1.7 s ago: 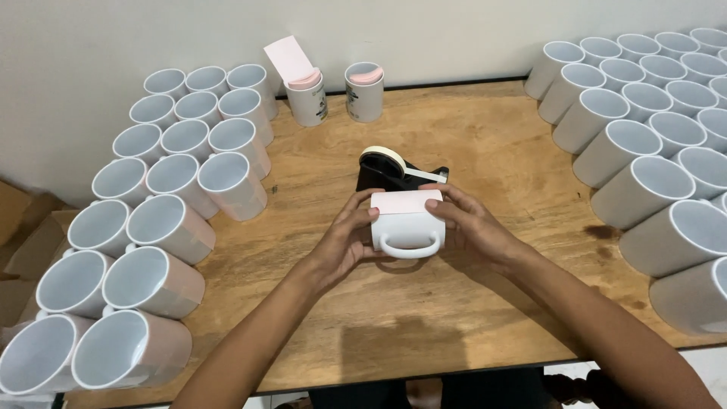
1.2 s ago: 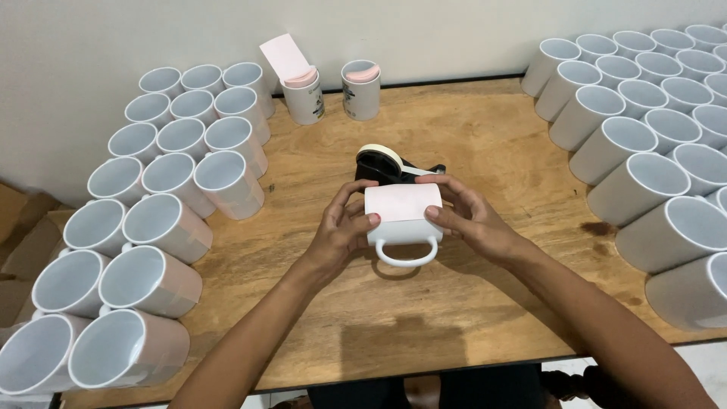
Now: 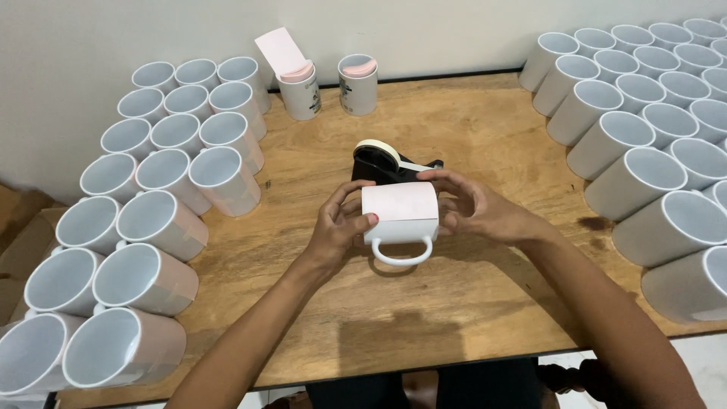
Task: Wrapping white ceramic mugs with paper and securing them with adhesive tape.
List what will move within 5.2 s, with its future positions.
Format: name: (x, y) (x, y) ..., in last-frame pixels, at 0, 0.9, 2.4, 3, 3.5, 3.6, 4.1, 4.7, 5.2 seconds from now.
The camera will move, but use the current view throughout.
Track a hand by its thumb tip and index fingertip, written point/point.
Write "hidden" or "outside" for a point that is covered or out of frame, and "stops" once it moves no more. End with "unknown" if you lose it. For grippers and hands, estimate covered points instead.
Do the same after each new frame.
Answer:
white mug wrapped in pink paper: (400, 215) (405, 230) (394, 216) (393, 216) (393, 216) (393, 217) (404, 219) (404, 215) (396, 210)
left hand: (378, 218)/(373, 183) (389, 228)/(382, 195) (395, 230)/(363, 201) (396, 231)/(365, 202) (395, 232)/(365, 203) (393, 231)/(363, 203) (389, 224)/(369, 199) (394, 232)/(367, 202) (388, 234)/(355, 204)
right hand: (439, 220)/(415, 176) (425, 163)/(425, 169) (409, 223)/(442, 226) (406, 222)/(445, 230) (411, 231)/(444, 232) (414, 237)/(443, 233) (404, 224)/(437, 171) (404, 211)/(436, 172) (419, 220)/(439, 176)

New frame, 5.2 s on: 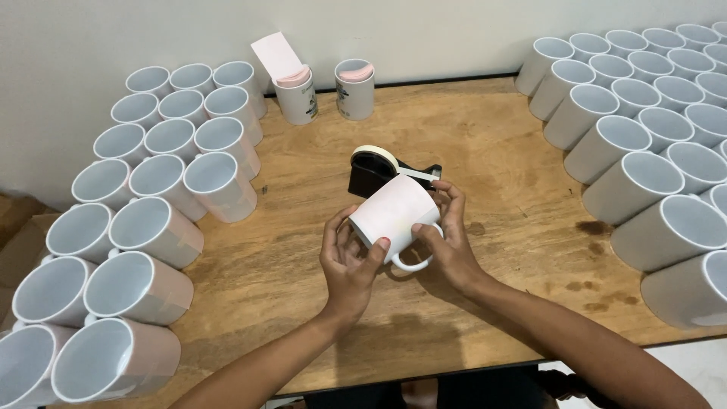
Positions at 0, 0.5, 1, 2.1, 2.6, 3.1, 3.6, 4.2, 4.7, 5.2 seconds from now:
white mug wrapped in pink paper: (394, 216) (401, 220) (401, 221) (396, 237) (383, 242) (376, 246) (377, 266) stops
left hand: (386, 241)/(352, 210) (395, 256)/(359, 218) (396, 259)/(360, 220) (370, 221)/(373, 201) (363, 210)/(368, 197) (357, 213)/(369, 205) (376, 228)/(388, 223) (377, 234)/(391, 230) stops
right hand: (417, 227)/(437, 181) (414, 248)/(439, 185) (408, 250)/(437, 183) (420, 211)/(392, 213) (402, 225)/(389, 214) (413, 206)/(410, 191) (431, 169)/(429, 167) (444, 174)/(440, 176) (444, 184)/(445, 167) (415, 245)/(429, 231)

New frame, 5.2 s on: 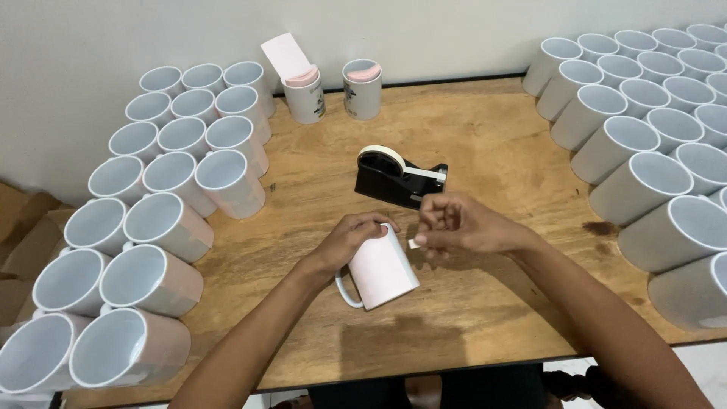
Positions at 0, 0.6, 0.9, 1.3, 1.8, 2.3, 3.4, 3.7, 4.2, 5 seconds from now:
white mug wrapped in pink paper: (382, 267) (381, 268) (381, 267) (383, 268) (382, 268) (386, 269) (384, 270) (385, 270) (384, 271) (377, 216)
left hand: (387, 231)/(398, 228) (389, 230)/(398, 227) (389, 229)/(400, 227) (389, 230)/(401, 228) (390, 229)/(401, 227) (392, 232)/(403, 229) (393, 232)/(403, 226) (396, 234)/(407, 229) (395, 233)/(406, 230) (342, 185)/(366, 183)
right hand: (422, 243)/(436, 229) (395, 247)/(419, 234) (391, 252)/(417, 233) (391, 259)/(422, 233) (389, 260)/(426, 237) (409, 247)/(428, 231) (399, 261)/(392, 232) (394, 240)/(395, 232) (395, 254)/(396, 235) (394, 249)/(406, 177)

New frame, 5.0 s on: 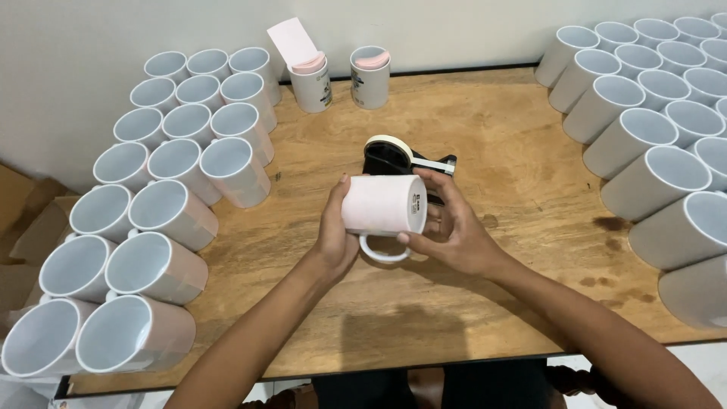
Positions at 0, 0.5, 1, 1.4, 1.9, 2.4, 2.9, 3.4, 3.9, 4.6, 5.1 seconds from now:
white mug wrapped in pink paper: (384, 207) (406, 202) (386, 231) (293, 213) (228, 218) (224, 215) (222, 213) (219, 213) (219, 212) (216, 212) (220, 219)
left hand: (349, 175)/(373, 173) (377, 184)/(395, 181) (381, 228)/(377, 159) (290, 251)/(265, 177) (235, 246)/(173, 220) (228, 237)/(169, 218) (231, 234)/(166, 224) (231, 233)/(167, 227) (230, 231)/(172, 227) (232, 241)/(180, 225) (365, 196)/(359, 188)
right hand: (401, 241)/(415, 168) (433, 187)/(426, 166) (393, 269)/(382, 206) (273, 262)/(297, 196) (208, 262)/(237, 197) (222, 254)/(235, 195) (217, 253)/(234, 193) (223, 243)/(233, 193) (225, 244)/(235, 191) (231, 256)/(230, 192) (352, 215)/(355, 154)

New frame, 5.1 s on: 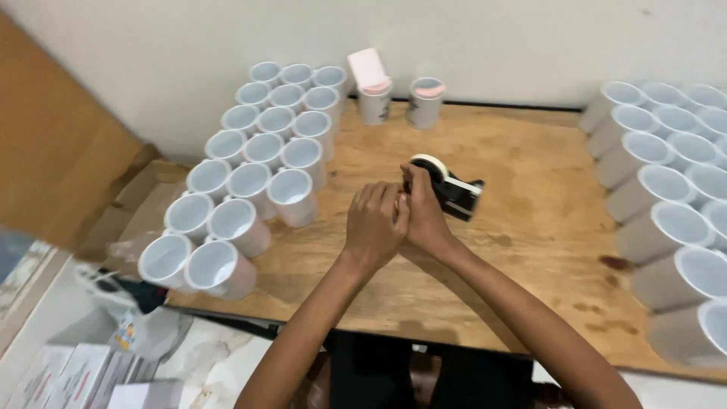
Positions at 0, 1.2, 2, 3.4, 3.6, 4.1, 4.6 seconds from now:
white ceramic mug: hidden outside (671, 266) (373, 204) (378, 208) stops
pink paper sheet: (367, 68) (367, 68) (367, 68) (360, 71) (362, 66) (390, 149) (377, 213)
left hand: (405, 198)/(402, 192) (701, 350)/(697, 347) (652, 281)/(653, 269) (336, 187)/(356, 184) (347, 187)/(348, 197) (359, 180)/(375, 201) (359, 183)/(376, 208)
right hand: (392, 212)/(403, 166) (704, 362)/outside (612, 286)/outside (368, 71)/(377, 66) (373, 58)/(380, 69) (393, 133)/(388, 124) (381, 233)/(370, 209)

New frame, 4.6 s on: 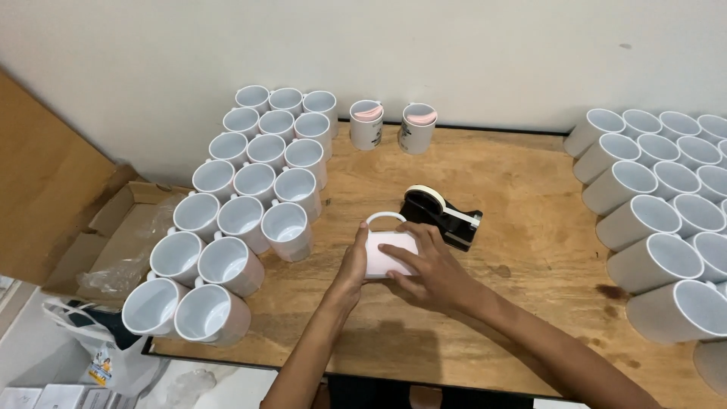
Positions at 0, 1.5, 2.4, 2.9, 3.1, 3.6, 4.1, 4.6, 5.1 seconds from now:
white ceramic mug: (390, 251) (403, 247) (402, 249) (401, 247) (405, 244) (419, 247) (422, 248) (422, 249) (417, 250)
pink paper sheet: (389, 256) (409, 252) (410, 249) (411, 247) (415, 240) (431, 234) (436, 233) (434, 232) (427, 234)
left hand: (366, 221)/(382, 243) (386, 249)/(376, 222) (387, 237)/(402, 237) (385, 234)/(402, 235) (387, 227)/(404, 231) (403, 260)/(396, 224) (406, 257)/(396, 224) (406, 260)/(396, 226) (403, 259)/(391, 227)
right hand: (391, 274)/(379, 248) (416, 285)/(421, 261) (420, 286)/(422, 249) (418, 284)/(420, 245) (421, 276)/(424, 232) (436, 265)/(433, 220) (441, 258)/(435, 219) (439, 258)/(434, 221) (450, 256)/(439, 212)

